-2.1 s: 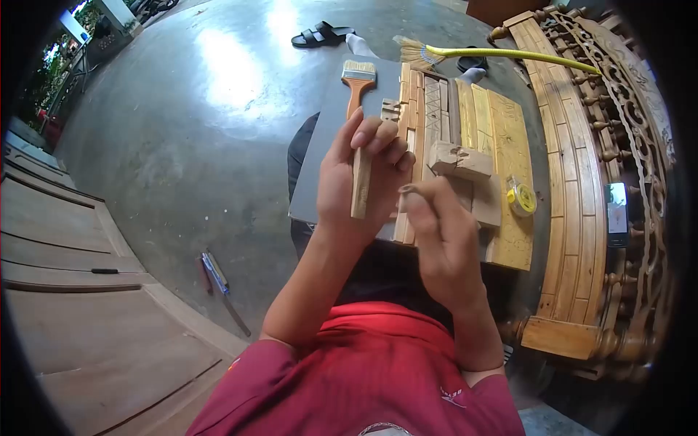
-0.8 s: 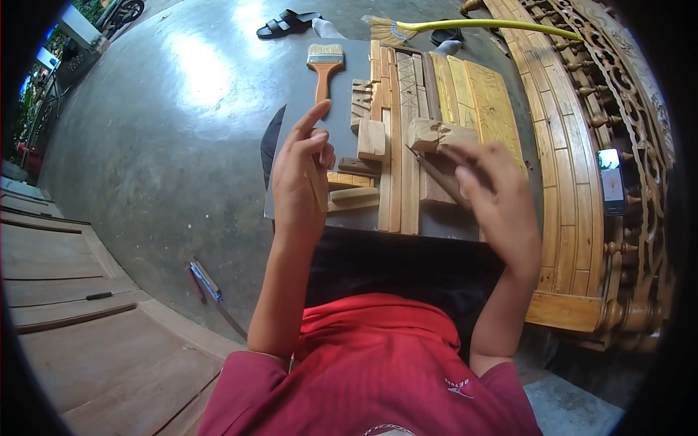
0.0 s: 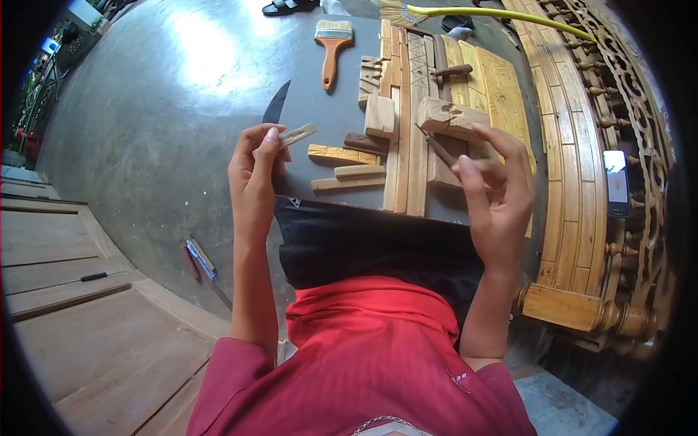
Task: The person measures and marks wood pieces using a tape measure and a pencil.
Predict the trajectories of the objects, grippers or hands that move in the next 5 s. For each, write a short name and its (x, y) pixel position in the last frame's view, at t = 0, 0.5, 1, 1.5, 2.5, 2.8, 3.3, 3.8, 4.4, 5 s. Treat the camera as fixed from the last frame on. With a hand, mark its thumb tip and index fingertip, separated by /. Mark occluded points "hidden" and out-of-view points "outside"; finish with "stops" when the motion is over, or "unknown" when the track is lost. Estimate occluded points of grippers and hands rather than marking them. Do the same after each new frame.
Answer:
short pale wood strip: (287, 140) (276, 128) (238, 127) (249, 135) (243, 133) (233, 129) (207, 134) (225, 126) (239, 124) (239, 118)
slim wooden-handled carving tool: (442, 153) (417, 156) (389, 160) stops
orange-handled paintbrush: (333, 49) (333, 49) (311, 33) (336, 13) (281, 37) (291, 63) (229, 58) (247, 68) (287, 107) (277, 124)
left hand: (271, 132)/(283, 130) (263, 135)/(279, 120) (230, 138)/(247, 121) (243, 138)/(264, 127) (243, 137)/(257, 126) (229, 138)/(246, 127) (198, 144)/(221, 140) (208, 145)/(228, 141) (213, 140)/(236, 139) (225, 139)/(247, 145)
right hand: (468, 160)/(479, 130) (341, 82)/(351, 62) (319, 48)/(343, 47) outside outside (259, 23)/(281, 30) (187, 47)/(209, 56) (206, 53)/(229, 63) (293, 80)/(296, 85) (300, 100)/(296, 105)

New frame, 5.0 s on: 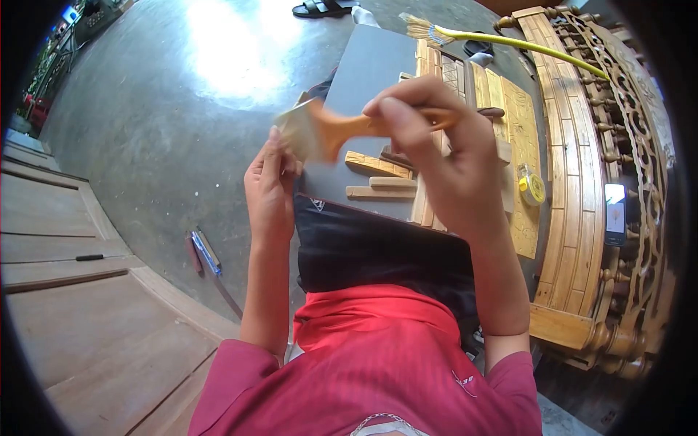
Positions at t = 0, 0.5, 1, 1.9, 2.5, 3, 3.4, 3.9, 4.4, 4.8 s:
short pale wood strip: (292, 113) (248, 142) (236, 183) (274, 188) stops
orange-handled paintbrush: (345, 128) (374, 89) (386, 96) stops
yellow tape measure: (531, 187) (531, 187) (531, 187) (531, 187) (537, 186) (498, 205) (496, 219) (480, 228) (480, 224) (457, 219)
long pale wood strip: (381, 193) (381, 193) (381, 193) (381, 193) (387, 180) (436, 179) (426, 191) (436, 207) (430, 207) (428, 188)
left hand: (272, 132)/(292, 142) (246, 151)/(252, 150) (232, 190)/(229, 190) (362, 213)/(365, 186) (353, 182)/(350, 164) (467, 178)/(484, 156) (461, 203)/(474, 190) (472, 212)/(494, 197) (463, 210)/(494, 193) (470, 198)/(468, 182)
right hand: (395, 112)/(384, 115) (390, 121)/(385, 107) (401, 143)/(394, 119) (540, 189)/(556, 176) (540, 194)/(556, 179) (530, 226)/(520, 196) (532, 234)/(515, 208) (519, 233)/(503, 215) (516, 229)/(500, 212) (483, 225)/(480, 209)

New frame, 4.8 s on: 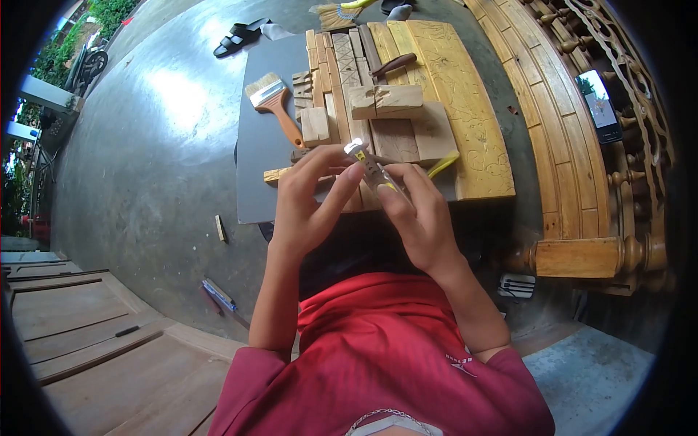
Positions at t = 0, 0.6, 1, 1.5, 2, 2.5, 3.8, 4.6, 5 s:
yellow tape measure: (386, 190) (398, 200) (417, 205) (416, 223) (381, 242) stops
long pale wood strip: (330, 174) (293, 153) (311, 161) (348, 157) (332, 139) (330, 142) stops
left hand: (357, 169)/(356, 153) (270, 128)/(285, 122) (298, 133)/(314, 128) (327, 128)/(339, 116) (308, 122)/(329, 99) (291, 123)/(348, 100) (278, 133)/(340, 105) stops
right hand: (384, 191)/(391, 172) (380, 201)/(394, 188) (402, 197)/(412, 193) (427, 200)/(410, 204) (394, 226)/(373, 221) (386, 227)/(373, 223) stops

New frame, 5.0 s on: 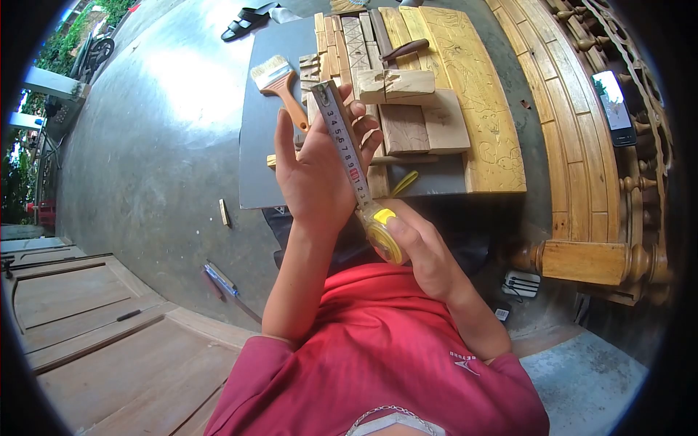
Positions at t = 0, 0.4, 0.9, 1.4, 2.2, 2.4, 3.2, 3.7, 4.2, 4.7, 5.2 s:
yellow tape measure: (383, 232) (383, 233) (383, 233) (387, 229) (384, 224) (383, 224) (389, 225) (411, 225) (387, 244) (382, 247) (376, 247)
long pale wood strip: (335, 129) (335, 130) (341, 122) (347, 117) (347, 117) (345, 118) (349, 114) (326, 106) (319, 109) (318, 86) (309, 96)
left hand: (277, 118)/(346, 90) (279, 117)/(345, 90) (310, 114)/(355, 95) (326, 107)/(349, 83) (313, 104)/(359, 79) (308, 104)/(358, 79) (311, 108)/(358, 89) (319, 108)/(334, 88) (294, 105)/(315, 91) (294, 101)/(323, 82) (286, 100)/(312, 92)

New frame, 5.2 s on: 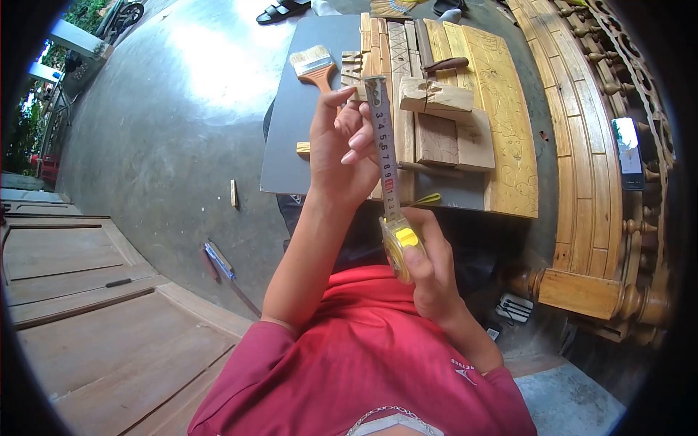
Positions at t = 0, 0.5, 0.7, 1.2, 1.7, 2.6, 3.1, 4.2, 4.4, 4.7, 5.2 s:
yellow tape measure: (401, 249) (398, 249) (398, 250) (398, 252) (398, 252) (396, 252) hidden (448, 230) (434, 256) (424, 257) (421, 253)
long pale wood strip: (363, 90) (364, 90) (364, 87) (362, 86) (359, 84) (355, 83) (353, 83) (507, 403) hidden hidden outside
left hand: (339, 90)/(367, 88) (343, 85)/(371, 95) (344, 81)/(371, 92) (335, 78)/(368, 86) (334, 78)/(362, 87) (335, 73)/(360, 80) (334, 74)/(357, 86) outside unknown

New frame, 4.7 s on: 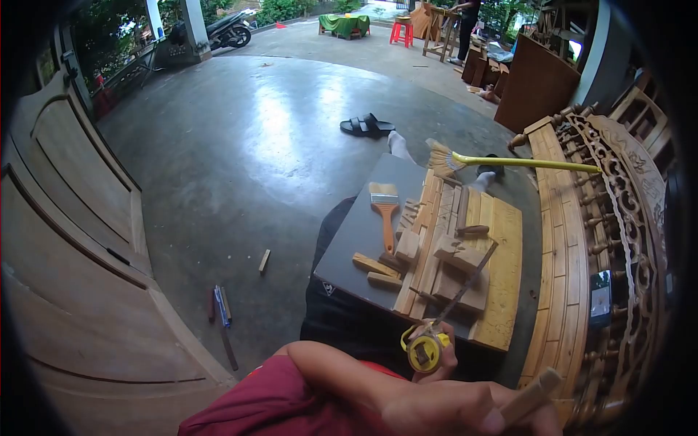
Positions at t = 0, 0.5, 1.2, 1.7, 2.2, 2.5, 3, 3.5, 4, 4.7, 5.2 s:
yellow tape measure: (426, 350) (424, 348) (424, 349) (418, 350) (422, 347) (420, 346) (427, 343) (426, 346) (430, 340) (408, 313) (408, 315)
long pale wood strip: (526, 401) (493, 393) (407, 227) (428, 223) (445, 238) (456, 240) (468, 252) (469, 256) (501, 221) (442, 208) (454, 210)
left hand: (498, 421)/outside (450, 401)/outside (410, 213)/(437, 219) (422, 218)/(442, 249) (445, 242)/(461, 242) (451, 246)/(463, 245) (458, 258)/(467, 260) (457, 270)/(470, 265) (486, 238)/(502, 230) (420, 226)/(447, 220) (432, 227)/(459, 223)
right hand: (453, 347)/(429, 323) (451, 344)/(431, 324) (448, 346)/(428, 325) (443, 348)/(424, 325) (440, 346)/(427, 324) (438, 345)/(426, 323) (446, 340)/(433, 317) (445, 344)/(430, 323) (457, 341)/(440, 312) (440, 313)/(421, 275) (430, 317)/(420, 283)

